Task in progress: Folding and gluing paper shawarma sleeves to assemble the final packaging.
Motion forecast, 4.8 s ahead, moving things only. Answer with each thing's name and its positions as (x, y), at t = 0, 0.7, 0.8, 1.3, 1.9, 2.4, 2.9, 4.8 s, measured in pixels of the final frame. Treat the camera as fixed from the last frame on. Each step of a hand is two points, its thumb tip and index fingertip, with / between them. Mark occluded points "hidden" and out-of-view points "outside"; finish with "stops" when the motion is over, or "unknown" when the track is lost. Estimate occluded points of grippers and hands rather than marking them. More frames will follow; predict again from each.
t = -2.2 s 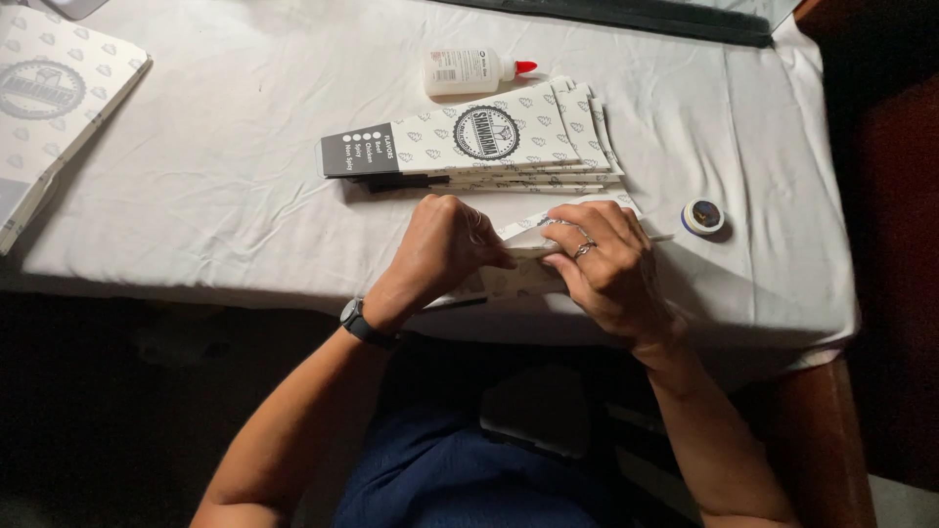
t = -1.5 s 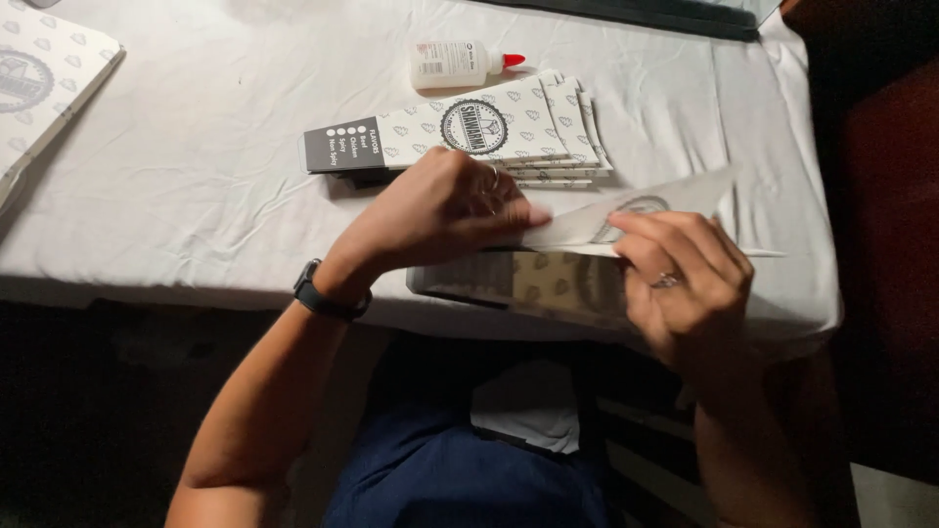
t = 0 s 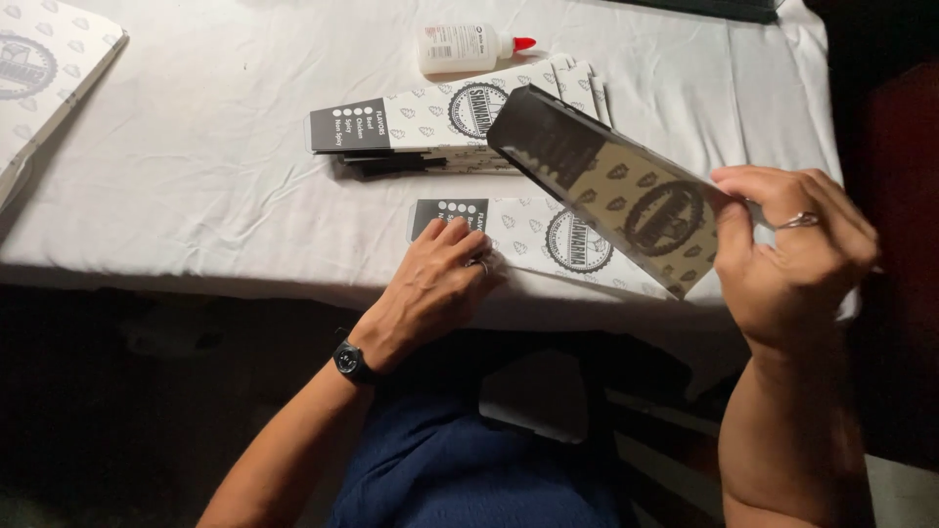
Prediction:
printed paper shawarma sleeve: (624, 198) (551, 264) (557, 270) (590, 276) (717, 246) (591, 263) (571, 279) (710, 263)
printed paper shawarma sleeve: hidden (557, 213) (561, 209) (571, 180) (557, 231) (569, 199) (569, 199) hidden
left hand: (507, 272)/(472, 280) (534, 229)/(525, 231) (540, 227)/(526, 226) (537, 188)/(530, 182) (533, 233)/(522, 219) (557, 229)/(560, 196) (541, 244)/(525, 235) (522, 229)/(501, 218)
right hand: (739, 175)/(724, 183) (579, 224)/(580, 209) (572, 228)/(578, 216) (625, 246)/(641, 272) (864, 233)/(863, 257) (644, 217)/(634, 233) (586, 226)/(595, 220) (869, 245)/(860, 249)

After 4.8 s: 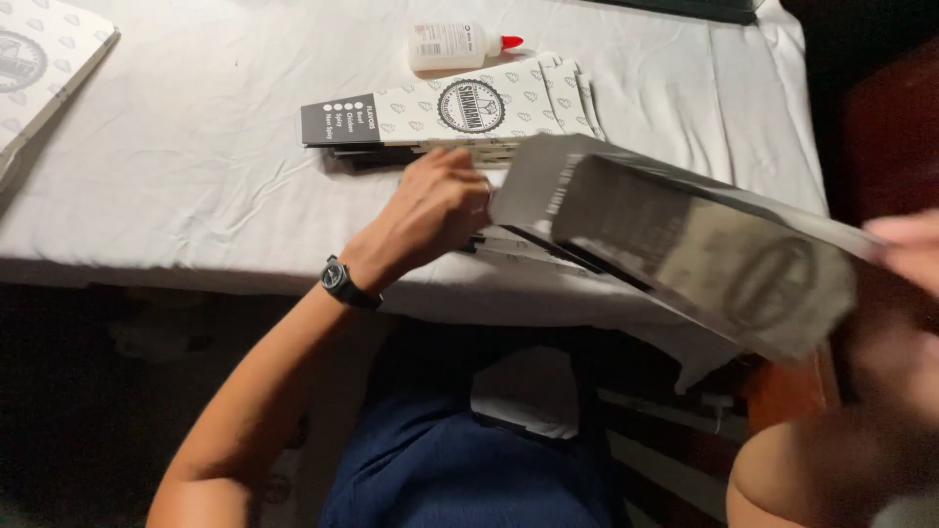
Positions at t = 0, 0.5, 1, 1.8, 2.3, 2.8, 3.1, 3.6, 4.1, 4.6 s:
printed paper shawarma sleeve: (690, 252) (537, 254) (560, 307) (559, 322) (613, 342) (728, 228) (738, 239) stops
printed paper shawarma sleeve: hidden hidden (552, 226) (539, 222) (539, 221) (541, 202) stops
left hand: (510, 224)/(489, 213) (413, 115)/(414, 103) (508, 214)/(498, 219) (482, 197)/(494, 164) (474, 257)/(500, 203) (466, 242)/(499, 204) (475, 244)/(499, 206) (487, 253)/(497, 195) (485, 230)/(494, 189) (489, 247)/(493, 196)
right hand: (837, 231)/(830, 236) (583, 215)/(574, 221) (610, 278)/(615, 289) (617, 305)/(622, 301) (690, 304)/(682, 300) (708, 216)/(703, 206) (496, 310)/(509, 264) (563, 291)/(587, 258) (505, 296)/(531, 245) (584, 282)/(611, 250)

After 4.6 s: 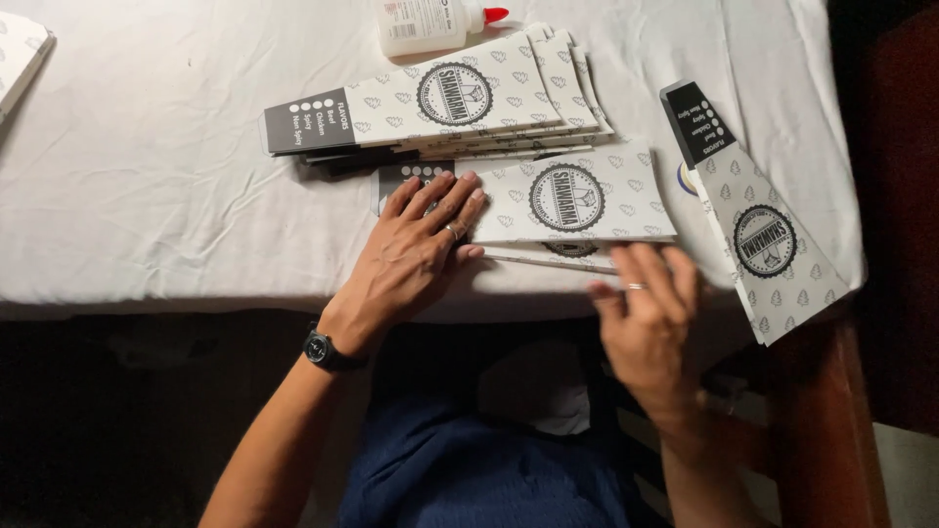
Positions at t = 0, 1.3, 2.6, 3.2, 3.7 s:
printed paper shawarma sleeve: (748, 217) (748, 217) (748, 217) (797, 111) (661, 189)
printed paper shawarma sleeve: (536, 198) (535, 218) (536, 221) (563, 240) (563, 240)
left hand: (481, 251)/(483, 194) (463, 270)/(475, 167) (486, 256)/(505, 190) (610, 159)/(611, 102) (636, 173)/(626, 117)
right hand: (587, 283)/(615, 246) (608, 293)/(610, 153) (642, 247)/(657, 224) outside/(901, 148) (765, 111)/(725, 153)

